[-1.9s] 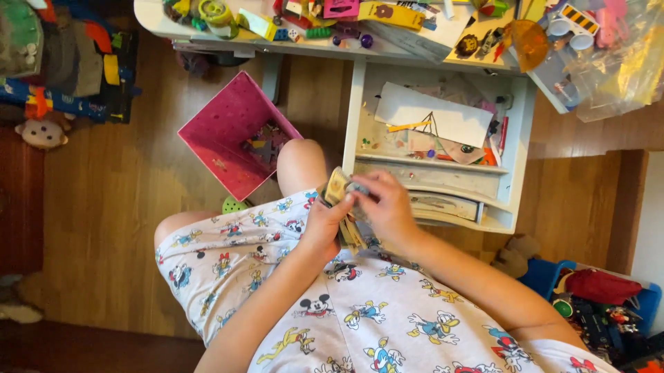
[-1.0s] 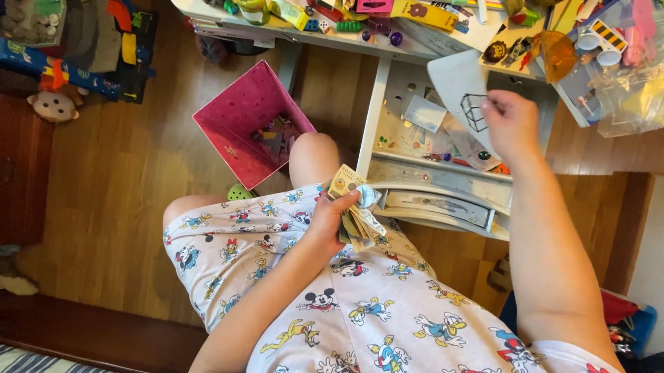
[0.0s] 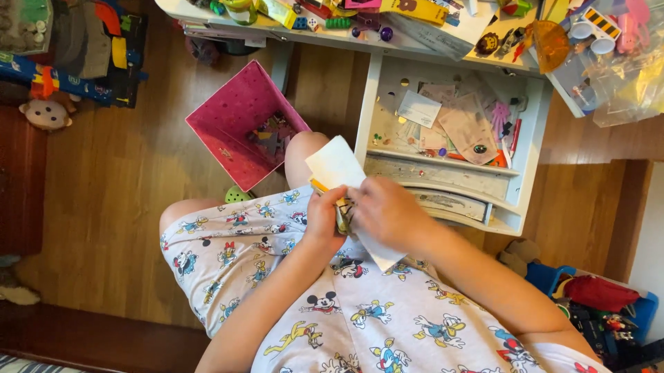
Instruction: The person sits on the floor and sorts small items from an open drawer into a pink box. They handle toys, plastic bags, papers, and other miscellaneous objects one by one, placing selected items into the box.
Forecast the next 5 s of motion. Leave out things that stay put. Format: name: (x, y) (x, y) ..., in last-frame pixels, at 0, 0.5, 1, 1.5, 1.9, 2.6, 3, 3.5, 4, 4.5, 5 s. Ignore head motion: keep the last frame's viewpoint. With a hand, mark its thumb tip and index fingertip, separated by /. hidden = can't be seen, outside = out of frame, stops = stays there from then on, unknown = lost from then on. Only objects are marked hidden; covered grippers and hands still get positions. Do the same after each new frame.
bundle of folded play money and wrappers: (341, 214) (335, 218) (334, 221) (340, 222) (341, 223) (276, 181) (224, 157) hidden hidden hidden hidden
white folded paper with drawing: (351, 197) (352, 200) (350, 202) (356, 205) (358, 206) (280, 155) (216, 143) (223, 130) hidden hidden hidden
bunch of pale paper banknotes: (463, 124) (466, 102) (450, 88) (504, 93) (485, 116) (413, 130) (305, 108) (271, 137) stops
left hand: (343, 187)/(336, 178) (337, 188)/(328, 175) (336, 186)/(327, 174) (340, 189)/(336, 176) (345, 189)/(338, 177) (268, 149)/(257, 136) (213, 138)/(200, 135) (211, 132)/(221, 139) (191, 148)/(199, 140) (224, 185)/(237, 175) (244, 190)/(255, 182)
right hand: (358, 208)/(363, 195) (407, 128)/(434, 92) (446, 112)/(454, 78) (518, 97)/(533, 65) (513, 108)/(485, 91) (443, 126)/(412, 95) (287, 106)/(278, 79) (244, 105)/(258, 95) (433, 110)/(426, 104) (498, 124)/(495, 106) (412, 111)/(437, 79)

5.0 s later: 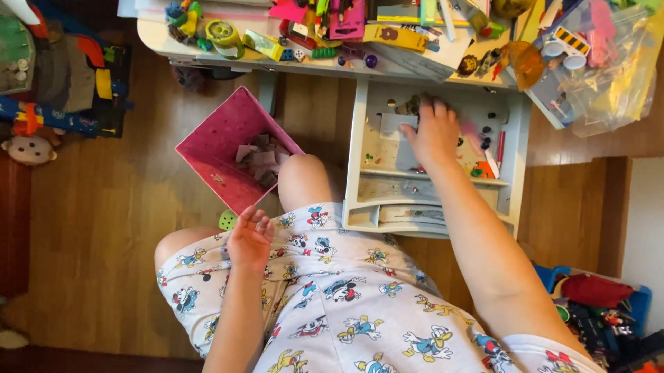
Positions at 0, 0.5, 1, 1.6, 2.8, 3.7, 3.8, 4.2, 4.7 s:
small white card: (395, 124) (409, 127) (391, 138) (244, 156) hidden hidden hidden hidden hidden
left hand: (239, 218)/(250, 209) (238, 217)/(250, 208) (356, 182)/(348, 156) (245, 160)/(235, 155) (253, 215)/(253, 205) (203, 177)/(218, 168) (205, 182)/(217, 171) (226, 197)/(234, 186) (300, 205)/(309, 195)
right hand: (402, 129)/(423, 97) (414, 128)/(423, 106) (396, 141)/(403, 125) (381, 161)/(376, 142) (441, 160)/(433, 151) (449, 153)/(440, 149) (439, 171)/(427, 164) (437, 164)/(430, 155) (511, 126)/(513, 113)

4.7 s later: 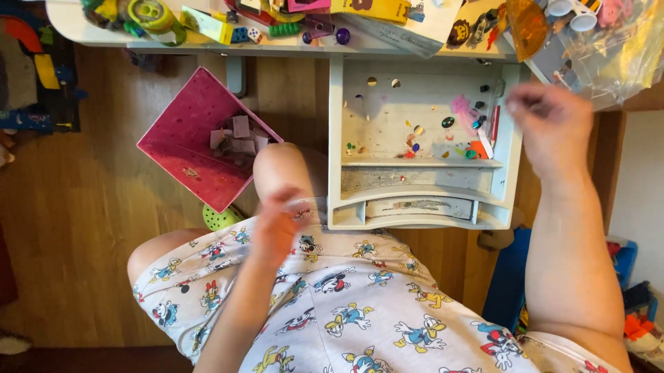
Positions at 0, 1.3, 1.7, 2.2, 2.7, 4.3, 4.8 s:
red pen: (495, 123) (495, 123) (495, 123) (495, 123) (492, 109) hidden hidden
left hand: (280, 205)/(290, 192) (294, 202)/(298, 191) stops
right hand: (510, 102)/(512, 87) (463, 123)/(473, 112) (483, 114)/(483, 107) outside (485, 133)/(485, 113) unknown

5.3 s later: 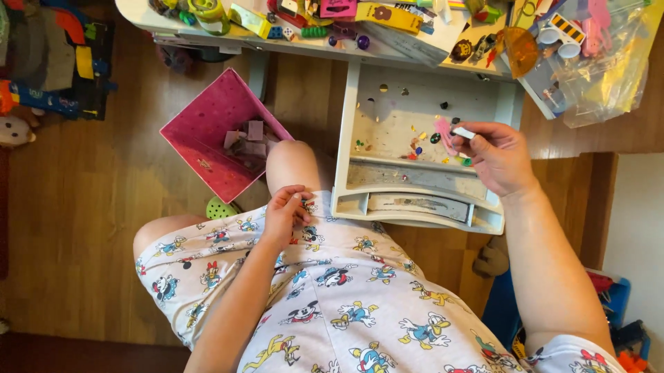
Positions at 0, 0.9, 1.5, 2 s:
flat white plastic strip: (472, 158) (472, 158) (463, 158) (449, 148)
small white piece with black tip: (463, 133) (501, 130) hidden hidden
right hand: (469, 138)/(468, 124) (504, 120)/(506, 121) (472, 147)/(469, 148) (454, 146)/(454, 150)

